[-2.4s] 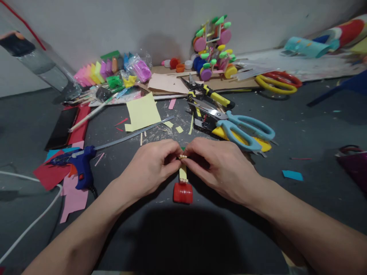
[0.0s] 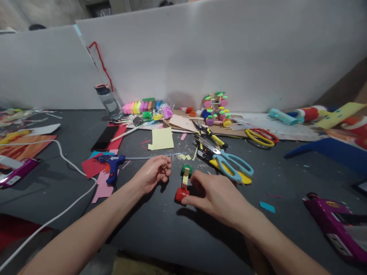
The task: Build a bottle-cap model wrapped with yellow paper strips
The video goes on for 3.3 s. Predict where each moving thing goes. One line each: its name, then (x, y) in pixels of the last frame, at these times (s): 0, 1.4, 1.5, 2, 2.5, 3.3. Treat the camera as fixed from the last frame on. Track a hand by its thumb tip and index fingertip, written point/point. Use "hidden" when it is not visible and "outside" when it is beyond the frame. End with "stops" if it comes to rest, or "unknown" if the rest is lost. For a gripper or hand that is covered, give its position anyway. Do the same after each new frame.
red and green bottle-cap model with wooden sticks: (185, 183) (164, 169) (160, 173) (125, 179) (72, 220) (127, 207)
blue hot glue gun: (112, 164) (112, 164) (112, 164) hidden hidden (170, 129)
light blue paper piece: (97, 154) (97, 154) (97, 154) (97, 154) (101, 155) (112, 155)
left hand: (172, 157)/(174, 161) (153, 148)/(158, 166) (152, 148)/(158, 167) (108, 141)/(126, 167) (44, 168)/(92, 193) (116, 166)/(126, 196)

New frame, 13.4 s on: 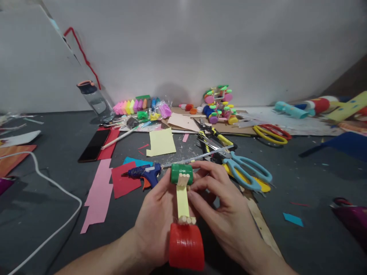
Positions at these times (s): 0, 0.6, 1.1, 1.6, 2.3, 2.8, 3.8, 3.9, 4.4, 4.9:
red and green bottle-cap model with wooden sticks: (183, 209) (187, 208) (191, 213) (192, 214) (193, 215) (190, 213) (193, 213) (192, 213) (189, 209) (189, 209)
left hand: (174, 169)/(189, 170) (176, 176)/(191, 182) (181, 179)/(202, 185) (180, 179)/(202, 184) (182, 179)/(206, 185) (181, 179)/(207, 185) (180, 179)/(202, 183) (180, 179)/(201, 182) (177, 178)/(194, 182) (178, 178)/(195, 186)
right hand: (191, 186)/(191, 194) (208, 198)/(198, 195) (203, 200)/(197, 203) unknown

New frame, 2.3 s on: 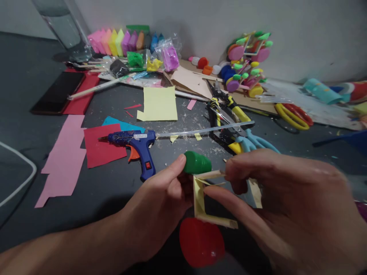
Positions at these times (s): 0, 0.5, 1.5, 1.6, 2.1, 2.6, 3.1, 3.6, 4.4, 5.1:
red and green bottle-cap model with wooden sticks: (200, 205) (198, 203) (198, 201) (198, 200) (196, 197) (196, 198) (197, 199) (196, 199) (199, 201) (201, 204)
small yellow paper strip: (210, 183) (210, 179) (205, 182) (205, 182) (203, 176) (205, 178) (204, 177) (206, 178) (203, 172) (207, 173)
left hand: (187, 155)/(226, 168) (186, 154)/(233, 170) (185, 155)/(218, 163) (184, 155)/(218, 163) (181, 153)/(213, 162) (181, 153)/(214, 168) (182, 152)/(217, 170) (184, 152)/(223, 168) (184, 155)/(226, 162) (186, 159)/(224, 170)
right hand: (206, 179)/(218, 171) (207, 186)/(216, 164) (218, 185)/(214, 187) (217, 185)/(214, 185) (210, 180)/(204, 182) (215, 179)/(206, 183) (211, 180)/(205, 181) (211, 180)/(202, 178) (204, 172)/(208, 174) (205, 166)/(207, 174)

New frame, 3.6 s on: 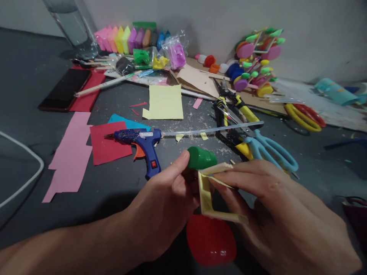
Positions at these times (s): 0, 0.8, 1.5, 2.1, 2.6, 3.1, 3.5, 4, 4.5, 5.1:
red and green bottle-cap model with wooden sticks: (206, 201) (208, 203) (210, 206) (210, 207) (211, 213) (211, 210) (207, 206) (208, 210) (209, 195) (212, 210)
small yellow paper strip: (216, 180) (213, 173) (218, 174) (220, 175) (220, 177) (210, 171) (207, 170) (208, 172) (208, 159) (205, 166)
left hand: (192, 152)/(236, 170) (191, 154)/(236, 163) (194, 159)/(235, 171) (192, 160)/(232, 172) (193, 159)/(227, 175) (217, 173)/(212, 167) (216, 165)/(205, 165) (216, 167)/(206, 168) (228, 160)/(202, 158) (231, 187)/(211, 173)
right hand: (221, 182)/(212, 180) (214, 173)/(217, 175) (215, 167)/(218, 175) (217, 166)/(216, 175) (230, 169)/(222, 179) (215, 163)/(212, 177) (211, 170)/(205, 173) (209, 175)/(204, 174) (206, 182)/(202, 156) (207, 189)/(204, 168)

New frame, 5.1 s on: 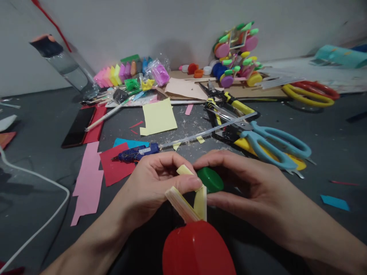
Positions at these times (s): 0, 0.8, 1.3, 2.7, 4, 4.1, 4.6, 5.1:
red and green bottle-cap model with wooden sticks: (200, 214) (204, 211) (203, 213) (213, 153) (219, 152) (217, 154) (222, 150) (206, 161)
small yellow paper strip: (187, 173) (189, 175) (192, 183) (189, 170) (210, 177) (209, 177) (203, 176) (194, 189)
left hand: (212, 189)/(194, 179) (214, 183)/(196, 179) (207, 179)/(190, 179) (197, 171)/(195, 161) (188, 180)/(208, 174) (187, 181)/(211, 181) (193, 193)/(200, 158) (233, 226)/(223, 162)
right hand: (196, 194)/(191, 174) (196, 192)/(190, 172) (196, 194)/(189, 174) (216, 166)/(191, 168) (223, 165)/(202, 184) (222, 167)/(201, 185) (227, 160)/(210, 190) (207, 167)/(191, 191)

